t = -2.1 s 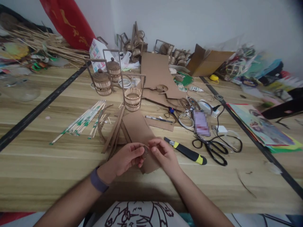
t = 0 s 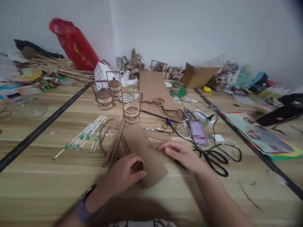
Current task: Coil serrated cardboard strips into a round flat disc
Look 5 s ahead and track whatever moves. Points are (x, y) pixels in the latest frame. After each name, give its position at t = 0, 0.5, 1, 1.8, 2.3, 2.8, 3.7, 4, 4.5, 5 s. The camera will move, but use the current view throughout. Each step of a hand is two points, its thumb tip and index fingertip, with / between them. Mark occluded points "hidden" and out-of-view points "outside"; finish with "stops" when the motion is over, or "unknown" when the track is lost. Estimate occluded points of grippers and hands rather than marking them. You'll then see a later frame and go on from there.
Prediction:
coiled cardboard disc: (139, 166) (142, 166) (144, 166) (151, 180) (150, 181) (147, 174) (147, 175) (147, 175) (149, 173) (142, 161)
white tape roll: (183, 129) (182, 128) (178, 132) (148, 156) (148, 157) (143, 152) (143, 154) (143, 154) (143, 152) (140, 145)
small piece of white tape: hidden hidden hidden hidden hidden hidden hidden (156, 156) (157, 155) (166, 144)
left hand: (144, 173)/(144, 167) (145, 169)/(147, 166) (147, 170)/(149, 165) (151, 185)/(154, 176) (151, 185)/(153, 178) (145, 180)/(149, 170) (147, 181)/(149, 172) (148, 178)/(151, 171) (149, 176)/(152, 170) (143, 163)/(144, 157)
right hand: (165, 152)/(160, 153) (183, 138)/(181, 137) (181, 135)/(180, 139) (158, 150)/(158, 142) (160, 151)/(160, 142) (164, 150)/(160, 140) (156, 156)/(149, 147) (159, 156)/(159, 153) (159, 154)/(167, 150) (170, 146)/(172, 137)

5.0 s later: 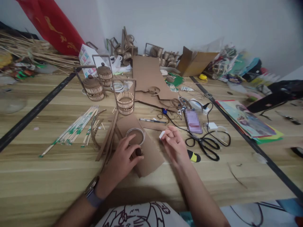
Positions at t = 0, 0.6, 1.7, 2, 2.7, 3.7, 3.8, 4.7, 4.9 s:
coiled cardboard disc: (138, 152) (138, 153) (142, 155) (142, 155) (142, 157) (143, 160) (143, 160) (142, 157) (142, 157)
small piece of white tape: (162, 134) hidden (148, 152) (148, 152) (146, 152) (147, 158) (147, 157) (145, 155) (145, 155)
left hand: (139, 154)/(140, 149) (140, 157)/(142, 149) (145, 160)/(147, 153) (146, 161)/(147, 153) (144, 162)/(146, 155) (140, 163)/(149, 154) (140, 162)/(150, 156) (140, 159)/(146, 153) (140, 158)/(146, 152)
right hand: (166, 136)/(168, 128) (146, 153)/(154, 134) (148, 153)/(150, 134) (148, 153)/(149, 135) (145, 155)/(151, 135) (144, 162)/(146, 145) (144, 161)/(147, 145) (150, 157)/(147, 149) (150, 157)/(147, 149)

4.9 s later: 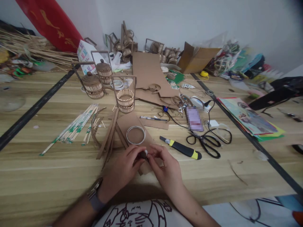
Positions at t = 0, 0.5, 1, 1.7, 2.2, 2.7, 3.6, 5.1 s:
coiled cardboard disc: (143, 154) (143, 155) (143, 155) (143, 155) (143, 154) (143, 156) (145, 164) (143, 153)
small piece of white tape: (146, 153) (146, 153) (146, 153) (146, 152) (146, 152) (147, 153) (151, 157) hidden
left hand: (141, 156)/(147, 150) (142, 157)/(147, 151) (142, 157)/(147, 151) (140, 157)/(146, 151) (139, 155)/(147, 150) (140, 159)/(146, 154) (147, 166)/(149, 166) (142, 152)/(142, 143)
right hand: (151, 155)/(149, 147) (152, 155)/(148, 152) (152, 155)/(148, 153) (152, 155)/(147, 154) (151, 156)/(147, 152) (153, 157)/(152, 156) (152, 156)/(159, 150) (146, 153)/(154, 142)

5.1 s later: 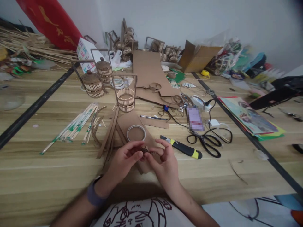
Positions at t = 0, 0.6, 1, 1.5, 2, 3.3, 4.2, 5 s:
coiled cardboard disc: (144, 152) (143, 155) (143, 156) (144, 160) (145, 161) (95, 141) (114, 147) (143, 147)
serrated cardboard strip: (94, 126) (94, 126) (94, 126) (94, 126) (94, 126) (94, 126) (149, 148) (186, 146)
left hand: (143, 152)/(143, 142) (144, 151)/(145, 153) (146, 154)/(147, 155) (147, 160)/(147, 162) (147, 160)/(151, 159) (99, 141)/(97, 139) (120, 146)/(118, 144) (144, 148)/(149, 149)
right hand: (147, 152)/(155, 141) (151, 159)/(148, 162) (153, 162)/(154, 175) (153, 162)/(155, 170) (148, 160)/(151, 153) (147, 157)/(145, 148) (170, 147)/(161, 148) (153, 148)/(144, 140)

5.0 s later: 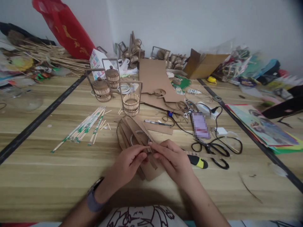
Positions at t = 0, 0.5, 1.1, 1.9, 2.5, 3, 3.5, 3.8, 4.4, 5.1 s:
coiled cardboard disc: (145, 152) (144, 154) (143, 154) (143, 154) (143, 155) (143, 156) (146, 160) (145, 156) (145, 157) (144, 153)
serrated cardboard strip: (189, 153) (184, 151) (184, 151) (184, 161) (181, 157) (184, 157) (182, 157) (185, 156) (176, 155) (178, 156)
left hand: (147, 152)/(151, 154) (145, 155)/(147, 151) (147, 156)/(146, 151) (147, 156)/(146, 152) (144, 154)/(146, 149) (144, 157)/(140, 154) (141, 160)/(141, 155) (144, 155)/(143, 153) (141, 157)/(144, 149) (145, 155)/(143, 147)
right hand: (155, 153)/(147, 144) (149, 154)/(147, 153) (148, 156)/(145, 154) (146, 158)/(145, 156) (148, 158)/(146, 154) (145, 160)/(144, 154) (146, 169)/(143, 155) (149, 160)/(146, 152) (147, 162)/(142, 153) (147, 156)/(142, 154)

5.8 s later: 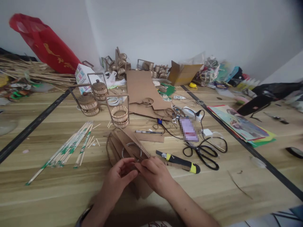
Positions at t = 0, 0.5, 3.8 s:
serrated cardboard strip: (170, 163) (166, 159) (165, 191)
left hand: (137, 170)/(134, 160) (136, 173)/(136, 162) (140, 178)/(141, 167)

